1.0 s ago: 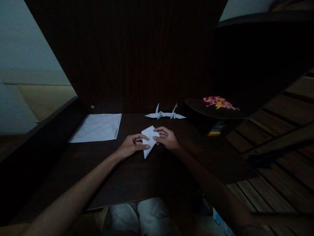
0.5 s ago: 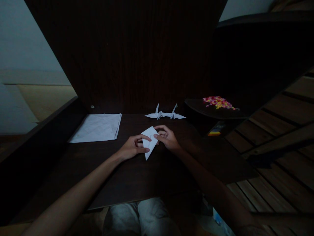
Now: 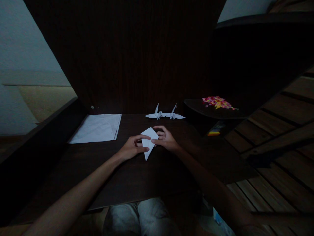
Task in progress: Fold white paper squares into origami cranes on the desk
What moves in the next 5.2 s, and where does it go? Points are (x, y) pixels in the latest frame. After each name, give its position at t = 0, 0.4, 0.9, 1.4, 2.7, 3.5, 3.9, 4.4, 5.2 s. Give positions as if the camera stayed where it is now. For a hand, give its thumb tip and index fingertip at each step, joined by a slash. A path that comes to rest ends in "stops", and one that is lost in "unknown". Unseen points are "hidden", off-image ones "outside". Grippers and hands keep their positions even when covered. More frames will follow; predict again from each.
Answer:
partly folded white origami paper: (149, 142) (148, 142) (147, 142) (147, 144) (146, 148) (147, 149) (149, 151) (148, 149) (149, 145)
left hand: (150, 150)/(151, 139) (150, 145)/(148, 141) (149, 143)/(144, 140) (148, 140)/(142, 131) (144, 138)/(148, 139) (146, 139)/(147, 136) (150, 144)/(150, 139) (147, 139)/(147, 137) (146, 136)/(145, 135)
right hand: (152, 142)/(154, 129) (151, 144)/(152, 130) (151, 142)/(153, 131) (151, 144)/(153, 133) (151, 144)/(150, 140) (152, 142)/(150, 138) (150, 145)/(150, 141) (152, 144)/(149, 140) (153, 137)/(154, 134)

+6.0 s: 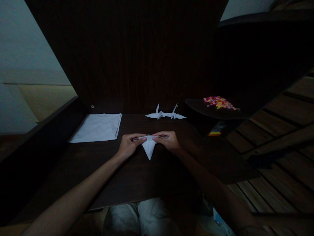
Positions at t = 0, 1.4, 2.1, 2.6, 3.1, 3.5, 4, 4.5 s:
right hand: (152, 139)/(153, 136) (154, 138)/(153, 135) (153, 138)/(153, 136) (155, 136)/(155, 134) (157, 135)/(155, 131) (157, 136)/(155, 133) (159, 138)/(156, 133) (156, 138)/(153, 136)

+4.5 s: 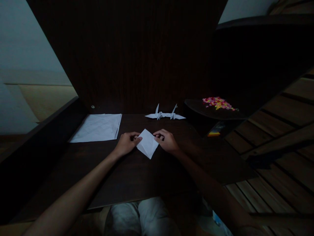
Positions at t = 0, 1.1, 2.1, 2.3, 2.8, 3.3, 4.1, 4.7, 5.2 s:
partly folded white origami paper: (148, 144) (147, 146) (147, 147) (147, 147) (147, 147) (152, 148) (153, 147) (153, 145) (153, 144)
left hand: (142, 138)/(142, 136) (145, 158)/(142, 148) (139, 147)/(144, 133) (139, 146)/(143, 133) (139, 143)/(144, 134) (144, 147)/(147, 138) (147, 149)/(147, 140) (147, 147)/(147, 133) (147, 148)/(145, 144)
right hand: (155, 138)/(153, 136) (153, 146)/(148, 145) (155, 146)/(147, 141) (153, 148)/(146, 141) (153, 145)/(148, 137) (155, 142)/(151, 137) (152, 141)/(154, 136) (153, 141)/(154, 132) (155, 140)/(155, 132)

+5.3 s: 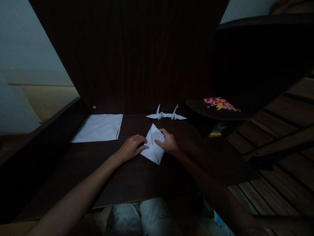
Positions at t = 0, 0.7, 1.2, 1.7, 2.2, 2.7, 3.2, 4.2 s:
left hand: (149, 147)/(147, 145) (146, 145)/(146, 141) (148, 147)/(152, 142) (149, 150)/(150, 141) (149, 151)/(150, 137) (149, 151)/(149, 133) (149, 151)/(148, 132) (150, 151)/(145, 127)
right hand: (156, 140)/(156, 132) (156, 139)/(155, 136) (156, 141)/(154, 138) (161, 135)/(157, 132) (158, 135)/(155, 135) (157, 137)/(154, 136) (159, 137)/(155, 136) (153, 144)/(151, 143)

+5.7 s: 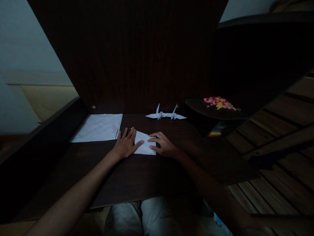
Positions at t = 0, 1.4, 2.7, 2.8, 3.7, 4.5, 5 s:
partly folded white origami paper: (144, 143) (148, 147) (154, 145) (149, 144) stops
left hand: (143, 142)/(136, 130) (145, 141)/(142, 136) (145, 132)/(151, 137) (145, 132)/(150, 137) (145, 142)/(146, 134) (143, 145)/(148, 138) (142, 146)/(150, 138)
right hand: (150, 148)/(147, 142) (152, 142)/(150, 141) (156, 141)/(153, 128) (159, 138)/(153, 128) (151, 146)/(146, 142) (150, 150)/(145, 140) (150, 150)/(147, 140)

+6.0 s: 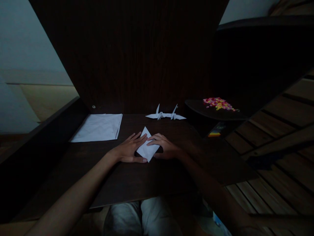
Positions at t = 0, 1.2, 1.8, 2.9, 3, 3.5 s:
left hand: (146, 162)/(149, 137) (142, 151)/(147, 134) (141, 147)/(147, 134) (146, 154)/(149, 135) (144, 155)/(149, 135) (144, 153)/(149, 135)
right hand: (154, 158)/(146, 146) (154, 147)/(147, 142) (154, 146)/(149, 142) (152, 144)/(151, 139) (152, 144)/(152, 139) (151, 147)/(152, 141)

